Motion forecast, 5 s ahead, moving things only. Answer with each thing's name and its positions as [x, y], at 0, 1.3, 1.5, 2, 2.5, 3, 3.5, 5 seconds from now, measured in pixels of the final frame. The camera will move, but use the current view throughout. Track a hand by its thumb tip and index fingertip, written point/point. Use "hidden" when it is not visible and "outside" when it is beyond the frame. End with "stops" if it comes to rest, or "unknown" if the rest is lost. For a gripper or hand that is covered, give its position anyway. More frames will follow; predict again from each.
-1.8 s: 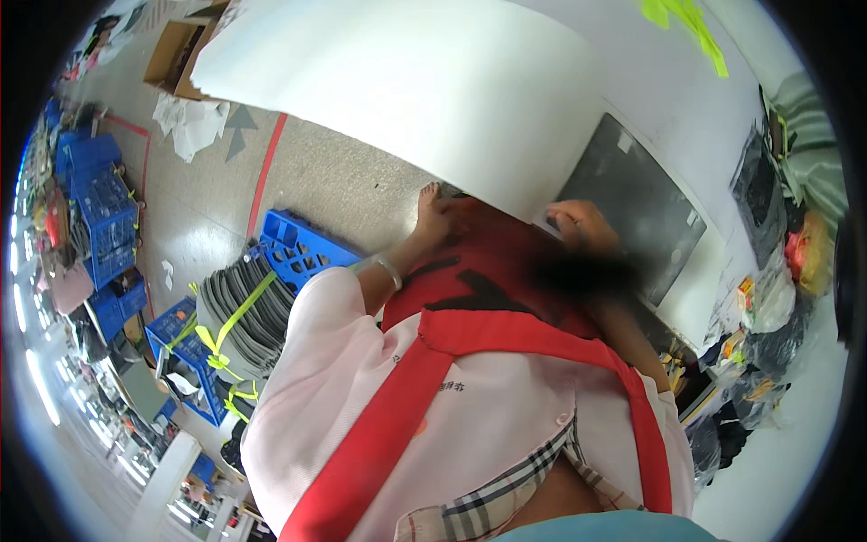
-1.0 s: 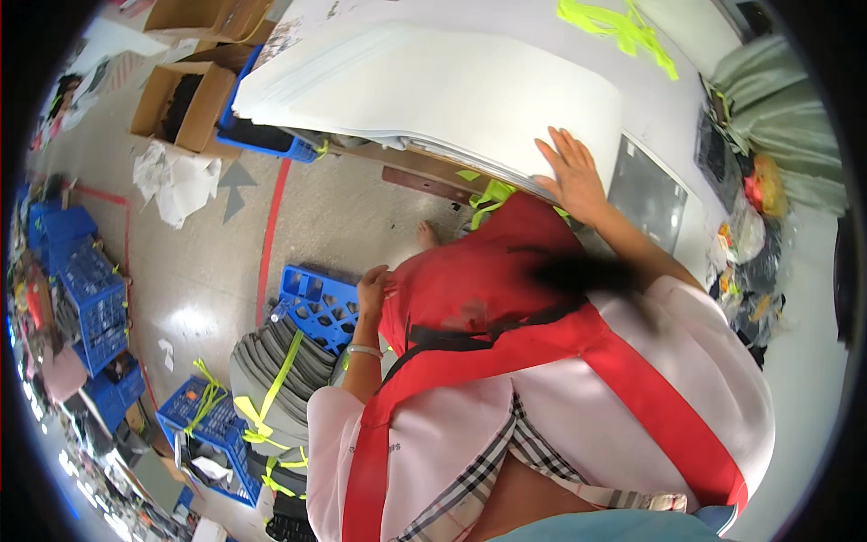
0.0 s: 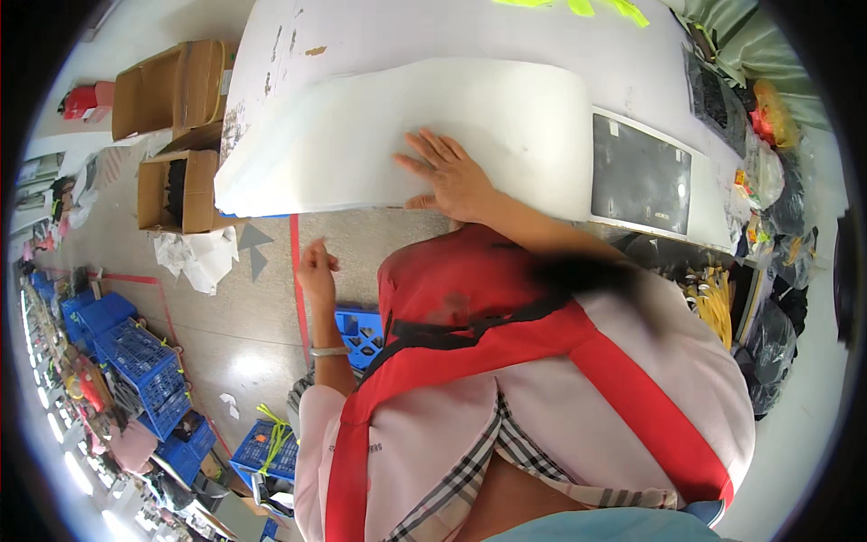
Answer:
stack of long white and grey fabric panels: [413, 135] [436, 150] [420, 146] [408, 146] [425, 159] [438, 157] [404, 104] [456, 153]
left hand: [319, 247]/[325, 239] [386, 119]/[382, 102] [366, 129]/[369, 100] [370, 117]/[375, 82] [376, 120]/[426, 84] [348, 125]/[367, 98] [271, 97]/[292, 54] [452, 125]/[450, 126]
right hand: [408, 200]/[400, 153] [508, 98]/[490, 57] [491, 101]/[452, 60] [445, 98]/[414, 76] [457, 127]/[417, 75] [541, 121]/[515, 94] [547, 86]/[513, 32] [482, 234]/[470, 224]

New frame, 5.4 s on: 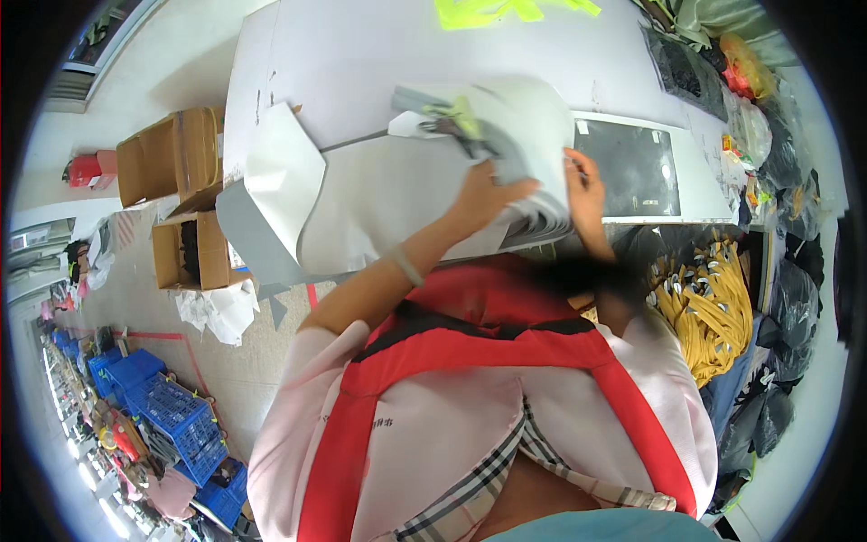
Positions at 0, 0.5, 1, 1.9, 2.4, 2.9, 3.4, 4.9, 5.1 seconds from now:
stack of long white and grey fabric panels: [427, 190] [468, 175] [452, 174] [453, 192] [453, 182] [439, 187] [444, 182] [459, 192] [428, 197]
small knotted bunch of grey fabric strips: [458, 122] [631, 158] [639, 153] [638, 154] [676, 191] [596, 125] [676, 187] stops
left hand: [538, 186]/[523, 176] [592, 227]/[594, 173] [525, 218]/[532, 185] [298, 253]/[282, 252] [275, 252]/[268, 253] [273, 252]/[265, 257] [289, 254]/[279, 249] [281, 251]/[289, 248] [277, 261]/[283, 261]
right hand: [566, 165]/[566, 155] [645, 202]/[643, 199] [618, 149]/[643, 134] [643, 141]/[657, 144] [693, 182]/[693, 183] [602, 112]/[610, 115] [689, 178]/[698, 193] [644, 189]/[642, 200] [641, 171]/[630, 177]

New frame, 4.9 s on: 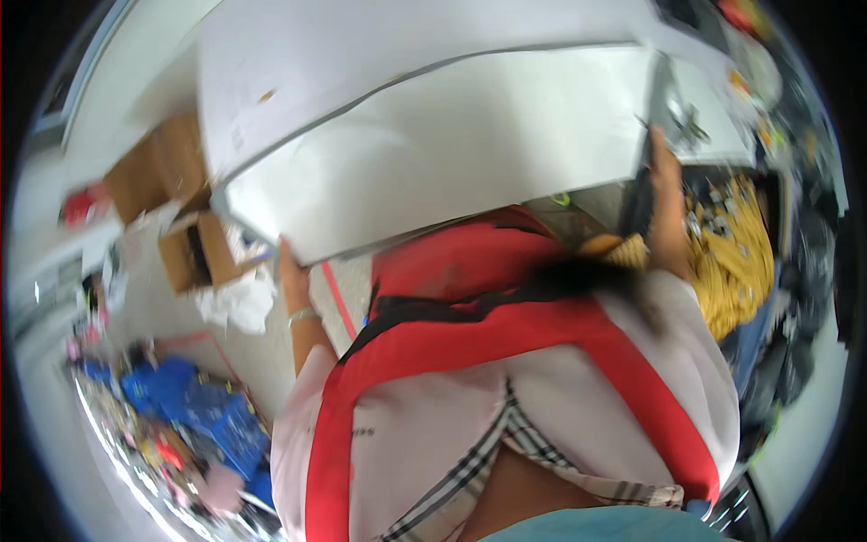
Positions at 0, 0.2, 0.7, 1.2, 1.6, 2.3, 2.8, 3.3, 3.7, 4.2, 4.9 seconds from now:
stack of long white and grey fabric panels: [454, 146] [421, 156] [417, 152] [426, 147] [433, 146] [376, 169] [243, 336] [210, 399] [192, 415] [173, 411] [139, 392]
left hand: [280, 237]/[289, 231] [278, 248]/[285, 246] [283, 235]/[297, 233] [315, 234]/[328, 230] [308, 230]/[320, 211] [273, 264]/[274, 243] [241, 409]/[233, 398] [236, 448]/[235, 446] [220, 452]/[224, 452] [185, 445]/[187, 443] [148, 420]/[152, 420]
right hand: [653, 126]/[651, 137] [647, 107]/[636, 113] [629, 110]/[626, 112] [651, 115]/[636, 110] [638, 117]/[629, 118] [632, 70]/[627, 65] [256, 189]/[271, 163] [162, 310]/[160, 288] [149, 360]/[144, 350] [140, 357]/[139, 344] [120, 353]/[119, 345]

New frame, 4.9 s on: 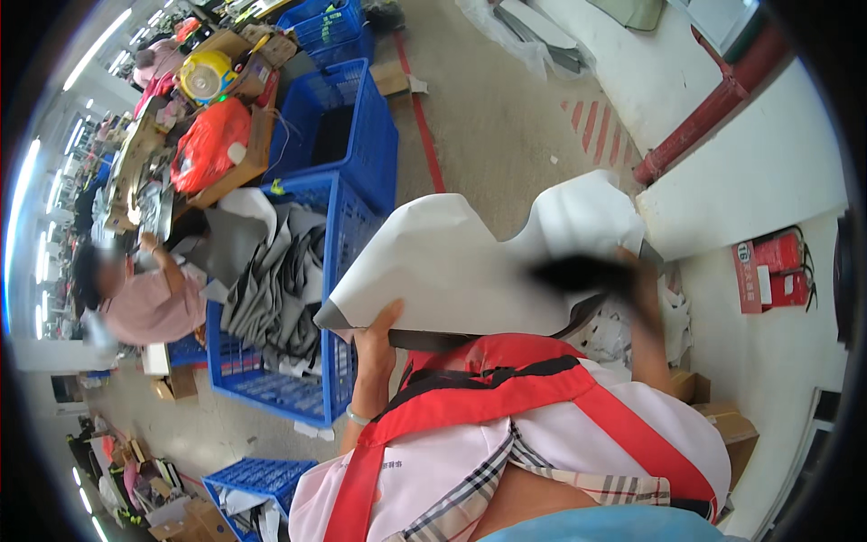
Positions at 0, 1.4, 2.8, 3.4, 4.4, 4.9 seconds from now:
stack of long white and grey fabric panels: [494, 278] outside outside [526, 31] [530, 33] [523, 35]
left hand: [400, 306]/[380, 282] outside outside [492, 16]/[485, 19] [505, 25]/[513, 21] [500, 20]/[509, 18]
right hand: [613, 254]/[617, 243] [556, 19]/[567, 24] [562, 14]/[569, 23] [550, 61]/[547, 71] [570, 79]/[574, 82] [570, 95]/[576, 95]

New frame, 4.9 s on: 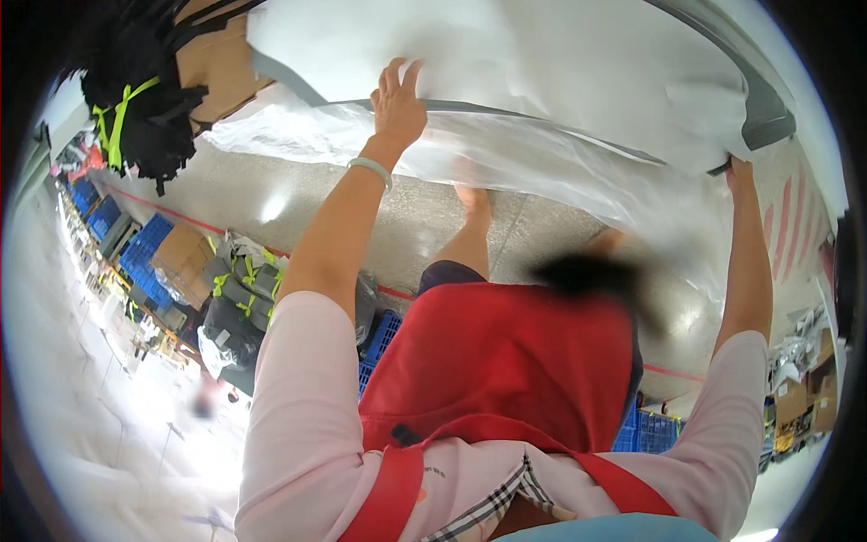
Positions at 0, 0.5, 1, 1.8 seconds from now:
stack of long white and grey fabric panels: [522, 61] [483, 61] [514, 40] [514, 40]
left hand: [419, 101]/[415, 61] [289, 54]/[249, 69] [431, 221]/[426, 202] [424, 296]/[430, 282]
right hand: [723, 151]/[727, 134] [715, 139]/[709, 136] [652, 217]/[647, 211] [600, 372]/[599, 356]

